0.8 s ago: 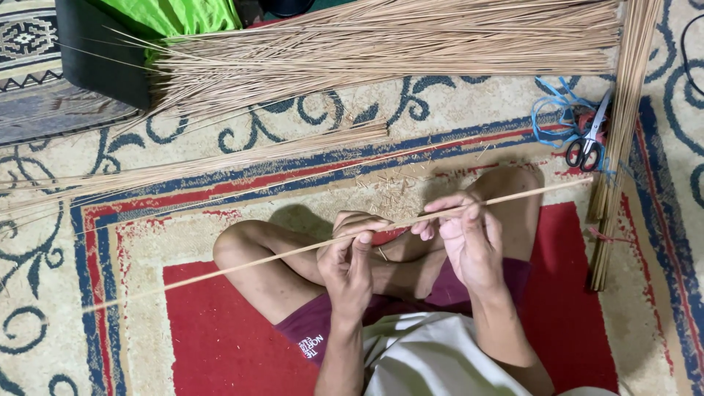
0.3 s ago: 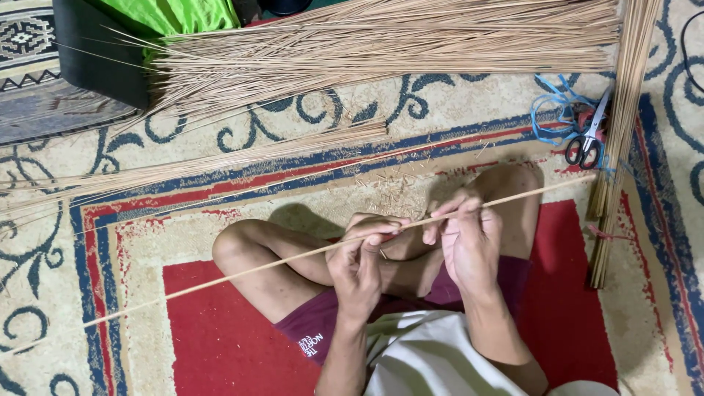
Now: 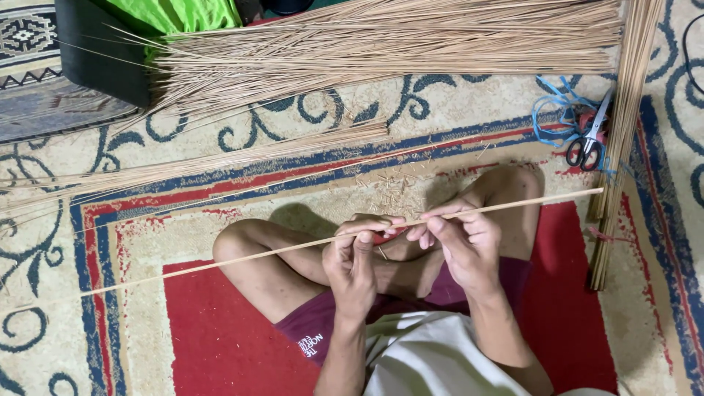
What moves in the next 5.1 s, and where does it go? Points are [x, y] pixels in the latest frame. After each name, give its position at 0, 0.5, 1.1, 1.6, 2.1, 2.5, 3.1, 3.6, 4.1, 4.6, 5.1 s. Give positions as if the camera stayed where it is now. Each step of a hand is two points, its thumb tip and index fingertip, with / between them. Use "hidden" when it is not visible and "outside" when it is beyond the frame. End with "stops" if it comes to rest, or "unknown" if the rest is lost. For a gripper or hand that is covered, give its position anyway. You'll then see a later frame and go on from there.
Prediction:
long thin palm-leaf rib stick: [328, 240] [326, 239] [320, 255] [312, 252] [312, 249] [321, 243] [329, 243] [327, 233] [335, 238] stops
left hand: [369, 227]/[391, 227] [359, 227]/[377, 224] [386, 231]/[394, 233] [368, 230]/[378, 232] [360, 223]/[371, 223] [367, 219]/[384, 218] [363, 219]/[380, 210] [361, 218]/[377, 218] [374, 221]/[391, 225] [400, 229]/[376, 225] [410, 231]/[398, 213]
right hand: [430, 221]/[420, 217] [453, 213]/[422, 207] [468, 200]/[423, 215] [432, 210]/[421, 216] [426, 217]/[422, 222] [412, 206]/[403, 212] [395, 227]/[393, 239] [426, 224]/[428, 187] [472, 198]/[422, 213] [431, 221]/[414, 222] [440, 210]/[421, 214]

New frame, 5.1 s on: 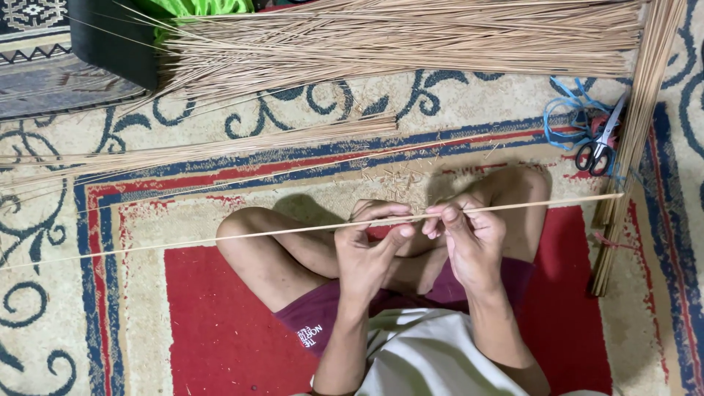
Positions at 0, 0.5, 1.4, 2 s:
long thin palm-leaf rib stick: [342, 225] [350, 220] [311, 229] [319, 239]
left hand: [418, 226]/[407, 208] [409, 222]/[410, 217] [395, 218]/[398, 216] [403, 222]/[406, 220]
right hand: [448, 207]/[429, 211] [445, 209]/[428, 212] [426, 217]/[417, 224] [432, 213]/[420, 215]

